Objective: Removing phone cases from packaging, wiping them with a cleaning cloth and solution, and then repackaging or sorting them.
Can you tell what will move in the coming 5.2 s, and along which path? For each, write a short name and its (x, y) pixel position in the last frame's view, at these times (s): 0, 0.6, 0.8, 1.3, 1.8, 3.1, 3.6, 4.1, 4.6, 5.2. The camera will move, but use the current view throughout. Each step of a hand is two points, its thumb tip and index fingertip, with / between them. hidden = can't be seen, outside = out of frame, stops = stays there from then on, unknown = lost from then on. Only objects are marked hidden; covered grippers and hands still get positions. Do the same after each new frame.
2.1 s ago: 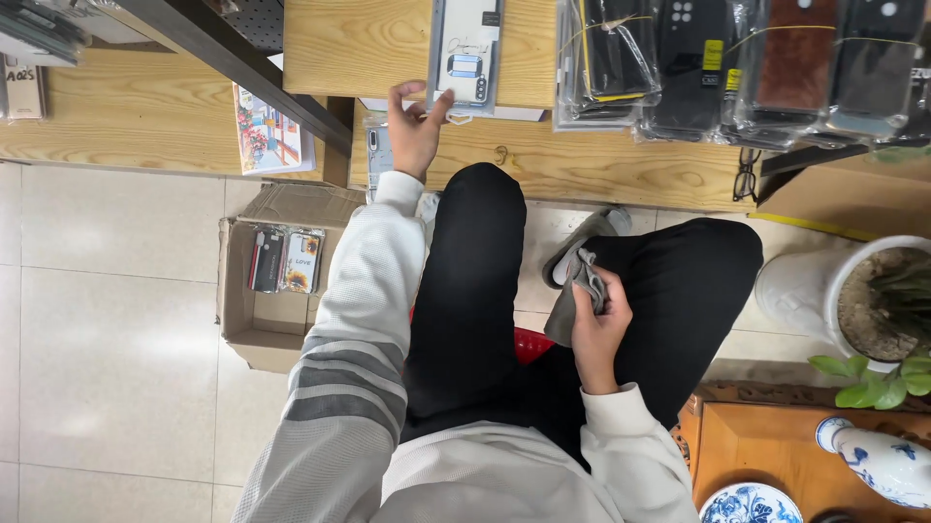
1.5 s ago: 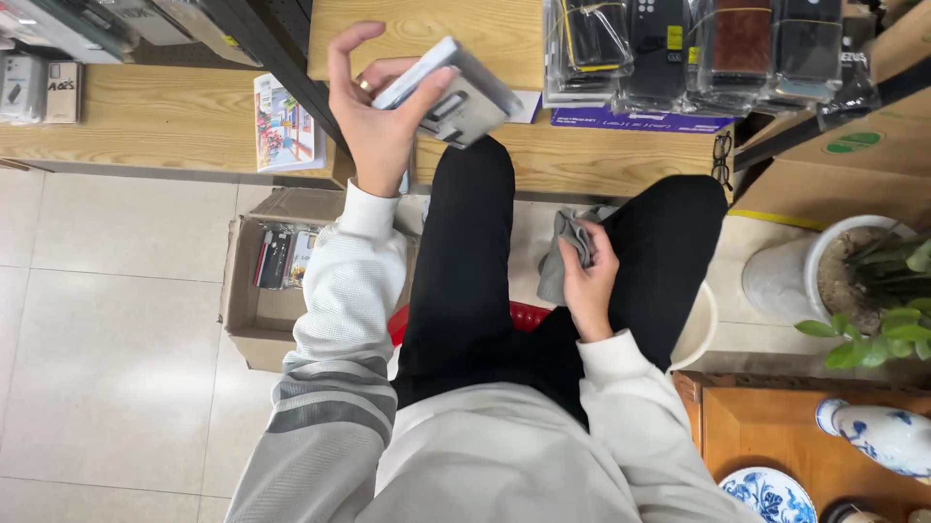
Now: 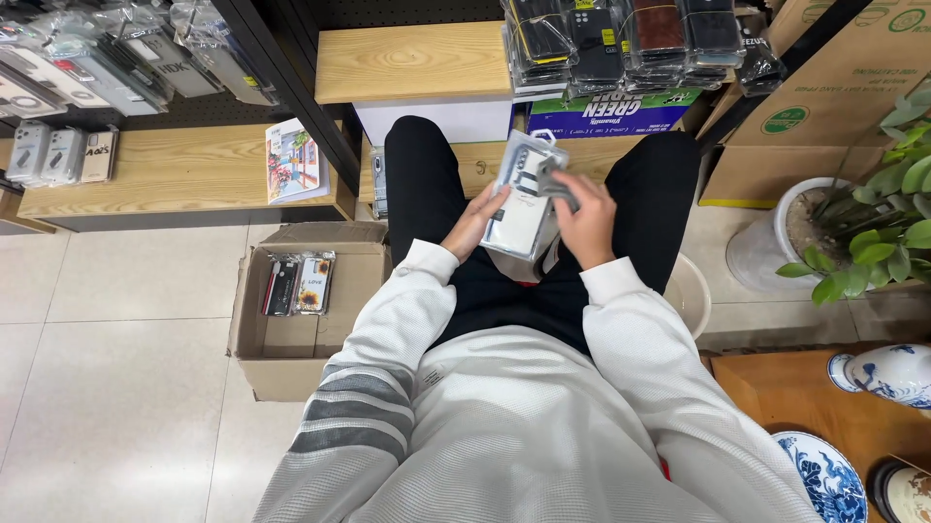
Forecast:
phone case in clear and white retail box: (522, 196) (500, 174) (528, 199) (480, 168) (534, 201) (524, 189) (513, 182) (539, 217) (537, 209) (522, 176)
gray cleaning cloth: (550, 203) (528, 232) (567, 211) (518, 239) (569, 208) (538, 199) (516, 229) (566, 192) (530, 198) (510, 238)
left hand: (516, 187)/(512, 171) (492, 162)/(477, 156) (522, 189)/(517, 173) (469, 150)/(455, 149) (527, 195)/(524, 183) (521, 187)/(518, 171) (505, 170)/(503, 168) (534, 206)/(541, 196) (518, 179)/(523, 192) (494, 166)/(510, 162)
right hand: (557, 194)/(551, 174) (543, 215)/(524, 196) (574, 187)/(572, 168) (540, 225)/(515, 209) (575, 186)/(569, 165) (545, 205)/(531, 185) (529, 223)/(507, 207) (569, 190)/(562, 165) (539, 207)/(524, 185) (516, 231)/(497, 223)

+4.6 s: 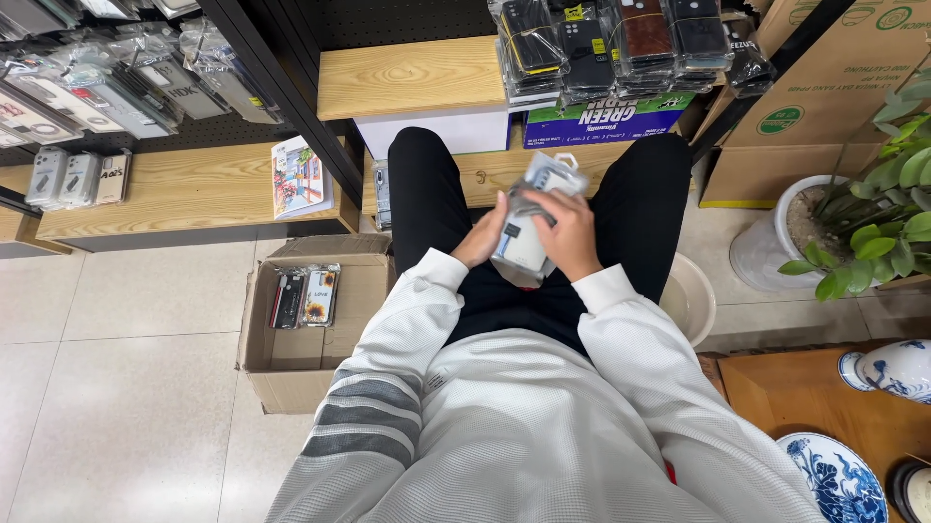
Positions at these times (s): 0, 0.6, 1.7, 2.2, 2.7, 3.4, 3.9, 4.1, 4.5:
phone case in clear and white retail box: (537, 215) (520, 182) (501, 187) (524, 210) (521, 204) (521, 203) (488, 182) (521, 202) (524, 196)
gray cleaning cloth: (528, 203) (510, 243) (535, 235) (568, 205) (564, 208) (563, 208) (531, 238) (565, 205) (561, 204)
left hand: (514, 185)/(521, 198) (489, 173)/(506, 169) (482, 175)/(481, 174) (509, 191)/(511, 190) (510, 184)/(510, 180) (507, 187)/(511, 183) (468, 170)/(470, 167) (510, 185)/(511, 176) (535, 218)/(511, 179)
right hand: (537, 212)/(521, 191) (515, 236)/(496, 229) (535, 214)/(532, 194) (563, 177)/(565, 165) (554, 188)/(557, 174) (556, 182)/(556, 173) (533, 212)/(529, 195) (561, 187)/(565, 168) (553, 187)/(559, 171)

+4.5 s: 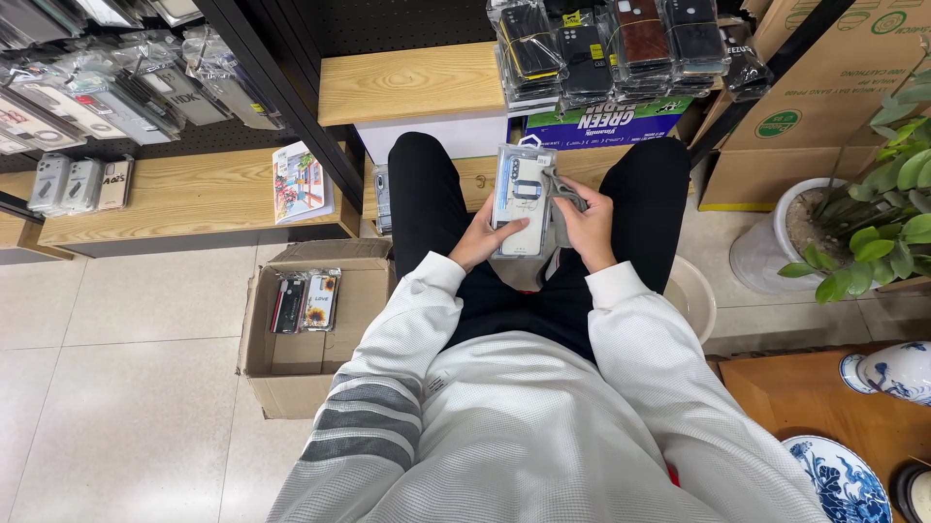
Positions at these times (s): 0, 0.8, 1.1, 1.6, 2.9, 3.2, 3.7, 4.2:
phone case in clear and white retail box: (524, 200) (502, 188) (520, 207) (492, 184) (524, 210) (521, 201) (499, 186) (530, 205)
gray cleaning cloth: (560, 208) (537, 234) (568, 206) (536, 235) (546, 210) (542, 213) (539, 221) (558, 195)
left hand: (535, 222)/(510, 183) (501, 194)/(490, 179) (513, 215)/(510, 203) (490, 189)/(487, 181) (531, 208)/(532, 178) (522, 206)/(521, 178) (502, 189)/(483, 171) (529, 214)/(529, 202)
right hand: (552, 192)/(558, 175) (538, 208)/(539, 188) (561, 186)/(564, 174) (530, 207)/(528, 197) (554, 200)/(550, 180) (548, 200)/(543, 179) (546, 200)/(542, 183) (559, 196)/(557, 176)

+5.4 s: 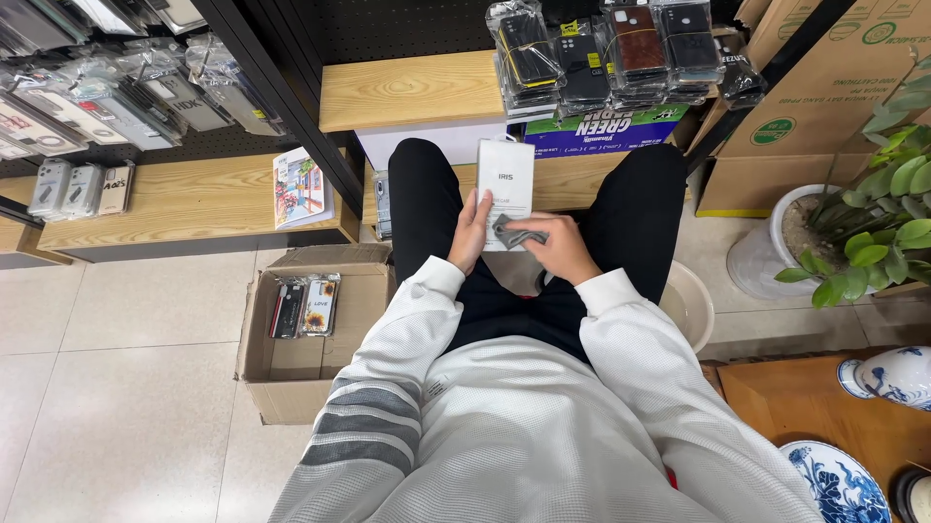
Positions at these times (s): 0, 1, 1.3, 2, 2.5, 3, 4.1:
phone case in clear and white retail box: (505, 193) (530, 216) (525, 203) (514, 201) (519, 205) (533, 216) (505, 189)
gray cleaning cloth: (515, 240) (550, 204) (527, 228) (519, 234) (532, 230) (562, 208) (509, 242)
left hand: (501, 182)/(484, 178) (520, 205)/(525, 197) (516, 190)/(518, 189) (496, 189)/(520, 209) (521, 191)/(523, 194) (538, 219)/(541, 194) (490, 184)/(488, 191)
right hand: (526, 238)/(504, 223) (550, 209)/(544, 188) (525, 232)/(514, 210) (520, 235)/(505, 216) (526, 227)/(518, 204) (557, 201)/(558, 179) (519, 241)/(498, 225)

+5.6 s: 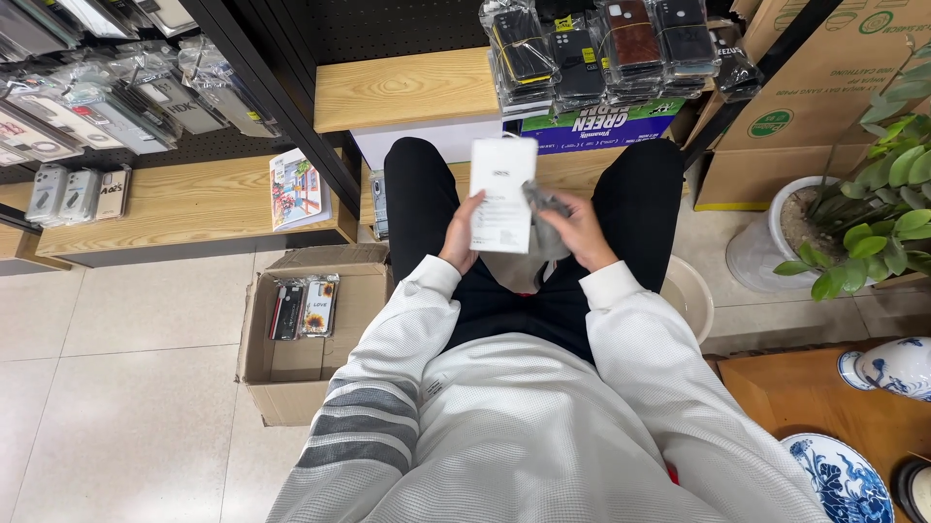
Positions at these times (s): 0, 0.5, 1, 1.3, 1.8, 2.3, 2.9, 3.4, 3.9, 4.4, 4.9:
phone case in clear and white retail box: (502, 195) (517, 205) (490, 187) (520, 199) (526, 208) (530, 215) (528, 223) (507, 192) (490, 185) (499, 190) (515, 200)
gray cleaning cloth: (540, 232) (562, 208) (512, 242) (550, 199) (539, 199) (537, 201) (548, 202) (526, 216) (532, 234) (543, 228) (556, 204)
left hand: (484, 192)/(484, 185) (499, 200)/(504, 198) (488, 187)/(469, 172) (517, 225)/(506, 182) (523, 245)/(517, 188) (533, 258)/(530, 201) (528, 257)/(525, 203) (497, 199)/(495, 194) (482, 194)/(482, 182) (488, 197)/(501, 193) (500, 196)/(520, 210)
right hand: (536, 207)/(535, 188) (556, 180)/(554, 176) (521, 235)/(502, 217) (551, 201)/(548, 177) (541, 208)/(534, 188) (539, 212)/(532, 189) (544, 205)/(540, 181) (527, 215)/(519, 194) (527, 212)/(527, 190) (534, 200)/(535, 184) (546, 189)/(549, 174)

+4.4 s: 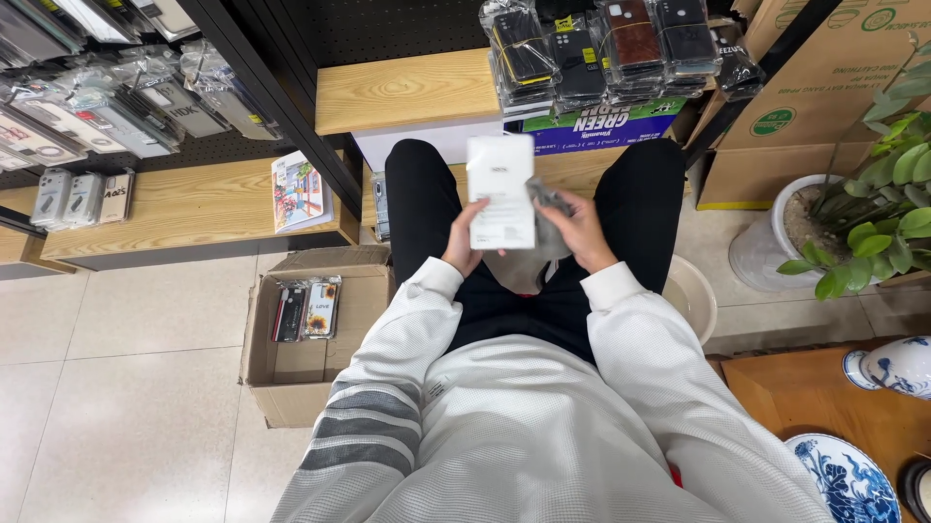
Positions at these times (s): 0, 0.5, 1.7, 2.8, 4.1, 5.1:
phone case in clear and white retail box: (500, 192) (516, 201) (524, 216) (527, 214) (501, 188) (504, 191)
gray cleaning cloth: (544, 230) (557, 205) (550, 203) (565, 200) (522, 228) (539, 231)
left hand: (489, 199)/(502, 195) (501, 198)/(521, 211) (512, 203)/(537, 222) (525, 213)/(532, 189) (492, 193)/(482, 176) (491, 193)/(488, 189)
right hand: (535, 202)/(536, 186) (547, 191)/(550, 175) (546, 206)/(539, 185) (563, 196)/(566, 173) (532, 227)/(518, 207) (531, 213)/(530, 200)

